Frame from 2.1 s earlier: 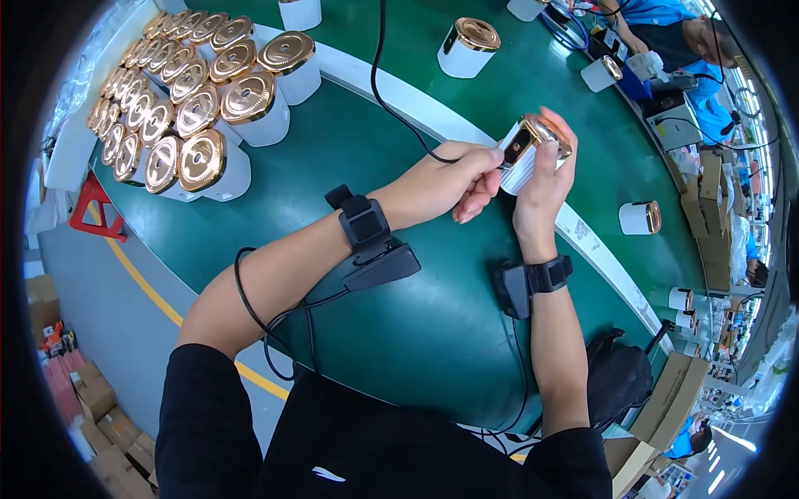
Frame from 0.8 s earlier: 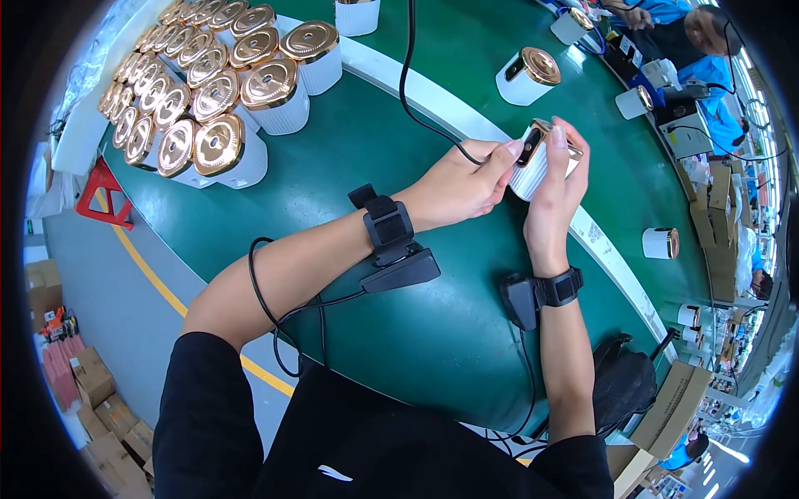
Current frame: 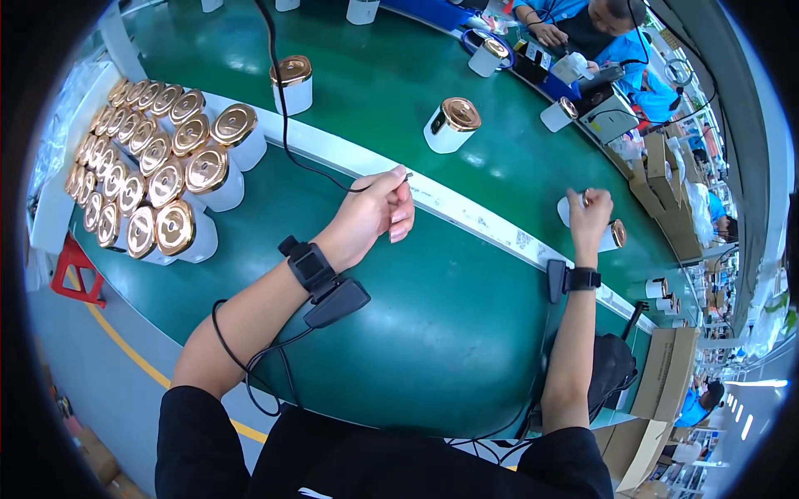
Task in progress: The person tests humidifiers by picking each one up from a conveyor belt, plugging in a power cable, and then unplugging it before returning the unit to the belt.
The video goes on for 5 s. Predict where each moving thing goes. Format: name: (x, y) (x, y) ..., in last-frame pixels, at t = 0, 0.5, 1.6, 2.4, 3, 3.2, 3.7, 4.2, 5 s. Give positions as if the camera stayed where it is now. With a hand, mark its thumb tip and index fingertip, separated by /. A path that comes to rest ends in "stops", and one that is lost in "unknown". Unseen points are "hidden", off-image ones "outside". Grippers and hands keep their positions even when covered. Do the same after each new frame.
black power cable: (318, 172) (304, 172) (343, 177) (318, 163) (346, 178) (347, 177) (329, 156) (313, 155) (327, 165)
white humidifier with gold lid: (574, 210) (630, 283) stops
white humidifier with gold lid: (558, 114) (565, 127) (442, 195) (597, 242) stops
white humidifier with gold lid: (451, 125) (451, 125) (451, 125) (451, 125) (457, 191) (448, 196) (497, 174) (589, 235) (589, 235)
white humidifier with gold lid: (292, 85) (292, 85) (292, 85) (292, 85) (292, 85) (292, 85) (292, 85) (292, 85) (418, 172)
left hand: (403, 167)/(398, 200) (401, 171)/(397, 203) (425, 194)/(404, 233) (406, 177)/(390, 209) (426, 189)/(413, 227) (426, 193)/(413, 231) (410, 178)/(394, 208) (386, 163)/(381, 195) (400, 170)/(399, 210)
right hand: (568, 186)/(588, 193) (566, 113)/(574, 119) (447, 187)/(468, 154) (549, 175)/(574, 171) (457, 172)/(458, 156) (449, 178)/(460, 156) (501, 149)/(516, 143) (437, 134)/(465, 112) (420, 156)/(432, 137)

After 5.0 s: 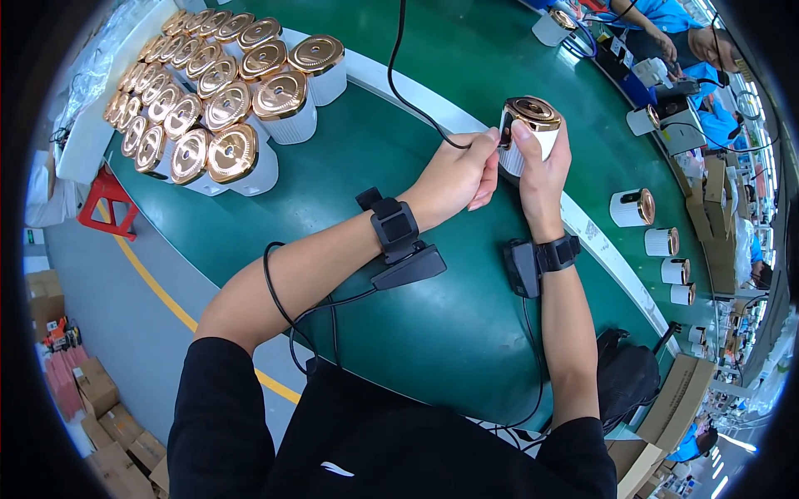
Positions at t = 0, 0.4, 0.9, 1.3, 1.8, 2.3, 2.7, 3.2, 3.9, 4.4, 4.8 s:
black power cable: (418, 111) (414, 115) (384, 115) (384, 123) (392, 106) (420, 118) (431, 116) (417, 119) (414, 131) (419, 109) (423, 120)
white humidifier with gold lid: (527, 135) (529, 136) (622, 170) (661, 233) stops
white humidifier with gold lid: (643, 120) (643, 120) (643, 120) (663, 144) (668, 134) (543, 169) (545, 162) (620, 191) (644, 214) (669, 243) (669, 243)
white humidifier with gold lid: (553, 26) (553, 26) (553, 26) (553, 26) (553, 26) (553, 26) (553, 26) (553, 26) (617, 87) (542, 136) (533, 142)
left hand: (495, 131)/(488, 172) (497, 128)/(487, 172) (486, 127)/(471, 161) (496, 137)/(476, 172) (489, 128)/(470, 165) (507, 152)/(487, 186) (511, 148)/(488, 186) (508, 140)/(483, 175) (510, 143)/(485, 182) (509, 132)/(488, 174) (504, 132)/(491, 177)
right hand: (518, 122)/(527, 106) (514, 121)/(526, 105) (611, 151)/(626, 151) (651, 136)/(661, 136) (675, 122)/(663, 96) (540, 161)/(556, 118) (534, 161)/(556, 123) (620, 167)/(632, 180) (619, 74)/(623, 87) (561, 132)/(556, 106) (543, 139)/(559, 110)

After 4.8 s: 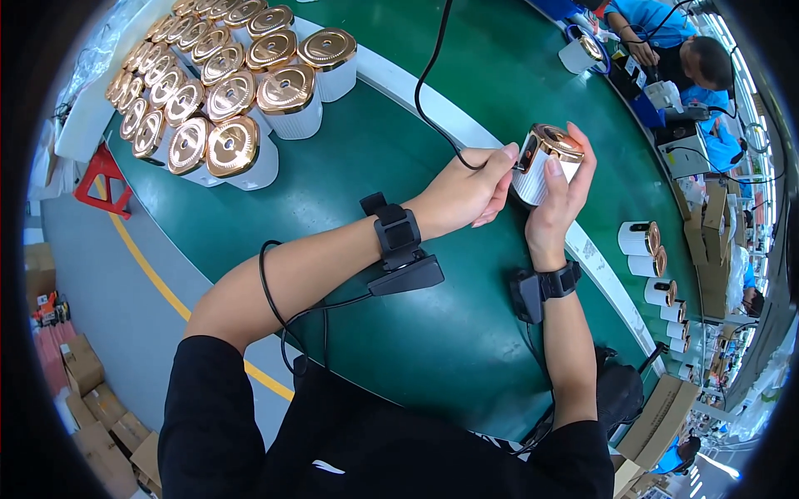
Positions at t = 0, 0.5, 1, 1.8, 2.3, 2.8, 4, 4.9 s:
black power cable: (433, 126) (435, 126) (427, 124) (415, 123) (433, 127) (438, 131) (434, 106) (409, 116)
white humidifier with gold lid: (546, 163) (541, 168) (628, 193) (686, 286) stops
white humidifier with gold lid: (579, 54) (579, 54) (579, 54) (586, 120) (560, 175) (561, 181) (671, 247) (671, 247)
white humidifier with gold lid: outside outside outside outside outside outside (465, 21) (548, 143)
left hand: (514, 146)/(497, 191) (517, 148)/(492, 194) (519, 144)/(495, 185) (508, 145)/(497, 188) (515, 158)/(502, 196) (521, 156)/(506, 195) (493, 149)/(475, 180) (499, 141)/(488, 178)
right hand: (552, 157)/(571, 128) (545, 154)/(558, 128) (633, 167)/(648, 174) (602, 110)/(574, 94) (562, 148)/(553, 126) (556, 143)/(552, 126) (516, 24)/(489, 16) (534, 139)/(546, 112)

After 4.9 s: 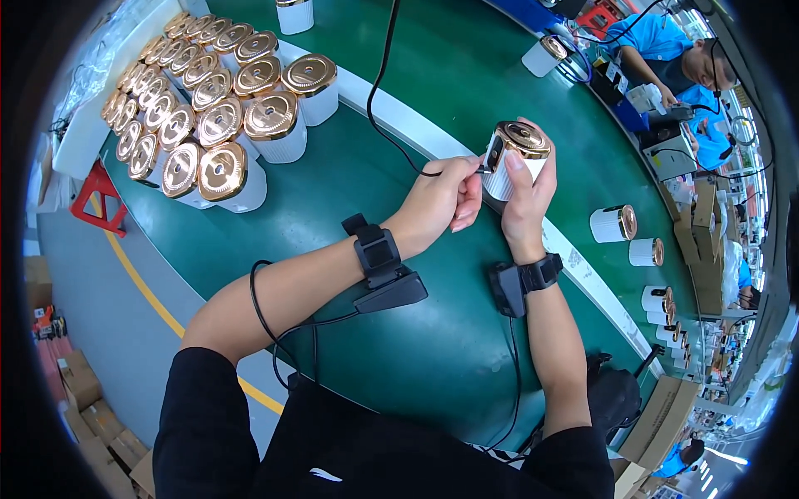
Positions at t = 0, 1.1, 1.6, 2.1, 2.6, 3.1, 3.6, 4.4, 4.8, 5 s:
black power cable: (388, 138) (400, 127) (402, 131) (402, 124) (417, 136) (395, 122) (399, 131) (417, 146) stops
white humidifier with gold lid: (514, 158) (569, 148) (634, 241) stops
white humidifier with gold lid: (543, 55) (543, 55) (574, 81) (563, 56) (565, 57) (543, 134) (543, 172) (533, 191) (529, 193) (527, 197)
left hand: (476, 158)/(466, 195) (471, 153)/(455, 185) (478, 160)/(462, 189) (479, 154)/(463, 184) (484, 164)/(468, 197) (469, 145)/(456, 175) (485, 164)/(464, 195) (501, 179)/(480, 218) stops
right hand: (511, 153)/(523, 125) (567, 129)/(591, 128) (553, 73)/(585, 76) (580, 78)/(600, 103) (550, 59)/(584, 55) (568, 127)/(554, 122) (575, 154)/(554, 142) (536, 173)/(550, 152) (525, 174)/(545, 160) (523, 172)/(542, 161)

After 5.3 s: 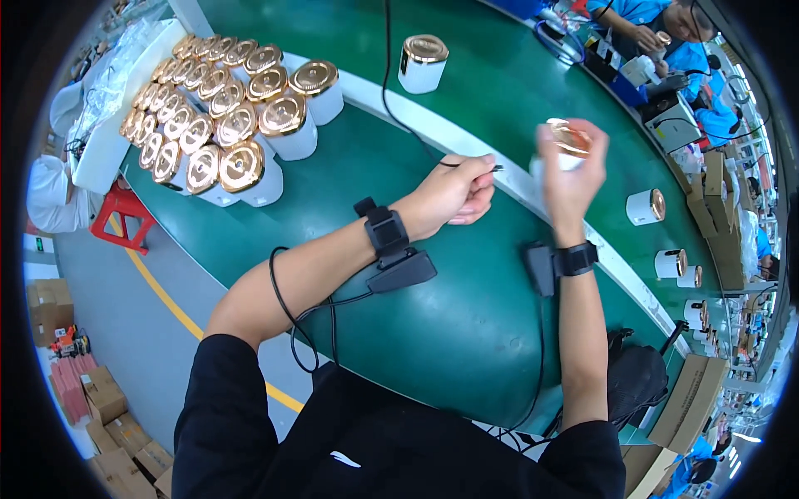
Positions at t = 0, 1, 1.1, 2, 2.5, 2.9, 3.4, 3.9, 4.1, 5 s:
black power cable: (407, 128) (390, 138) (394, 136) (406, 142) (406, 146) (403, 139) (378, 130) (397, 143) (382, 138) (351, 136)
white humidifier with gold lid: (561, 150) (650, 213) stops
white humidifier with gold lid: (422, 64) (512, 147) (516, 160) (521, 163) (518, 163) (525, 164) (605, 174) (632, 198) stops
left hand: (494, 154)/(472, 188) (473, 138)/(456, 179) (481, 146)/(459, 188) (489, 153)/(480, 191) (489, 156)/(477, 194) (490, 157)/(479, 194) (484, 147)/(459, 179) (481, 141)/(455, 176) (482, 147)/(454, 181) (453, 134)/(427, 171)
right hand: (557, 127)/(578, 125) (511, 137)/(515, 106) (514, 153)/(525, 117) (514, 149)/(529, 122) (509, 152)/(522, 122) (511, 148)/(524, 122) (606, 146)/(624, 163) (609, 458)/(687, 447) (614, 419)/(672, 410) (537, 455)/(577, 416)

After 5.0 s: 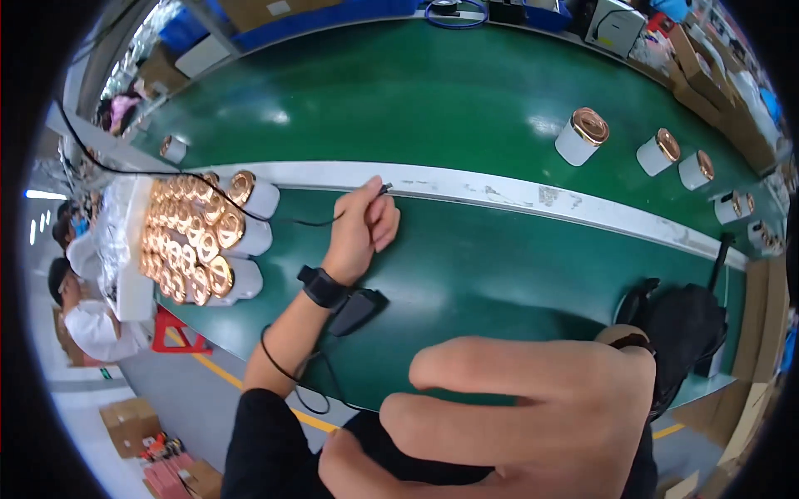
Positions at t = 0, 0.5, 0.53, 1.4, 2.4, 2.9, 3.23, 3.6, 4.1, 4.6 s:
black power cable: (290, 221) (315, 212) (317, 211) (316, 211) (323, 187) (324, 183) (330, 178) (323, 176) stops
left hand: (375, 177)/(368, 219) (401, 178)/(396, 220) (403, 177)/(398, 219) (407, 179)/(408, 218) (422, 172)/(425, 197) (428, 174)/(431, 202) (413, 160)/(425, 188) (409, 156)/(416, 186) (408, 155)/(421, 185) (403, 153)/(422, 183)
right hand: (388, 482)/(368, 452) (519, 113)/(493, 109) (513, 109)/(491, 108) (493, 131)/(483, 135) (489, 128)/(479, 129) (478, 126)/(466, 130) (496, 130)/(484, 131) (485, 133)/(476, 139) (501, 113)/(486, 125) (498, 114)/(479, 126)

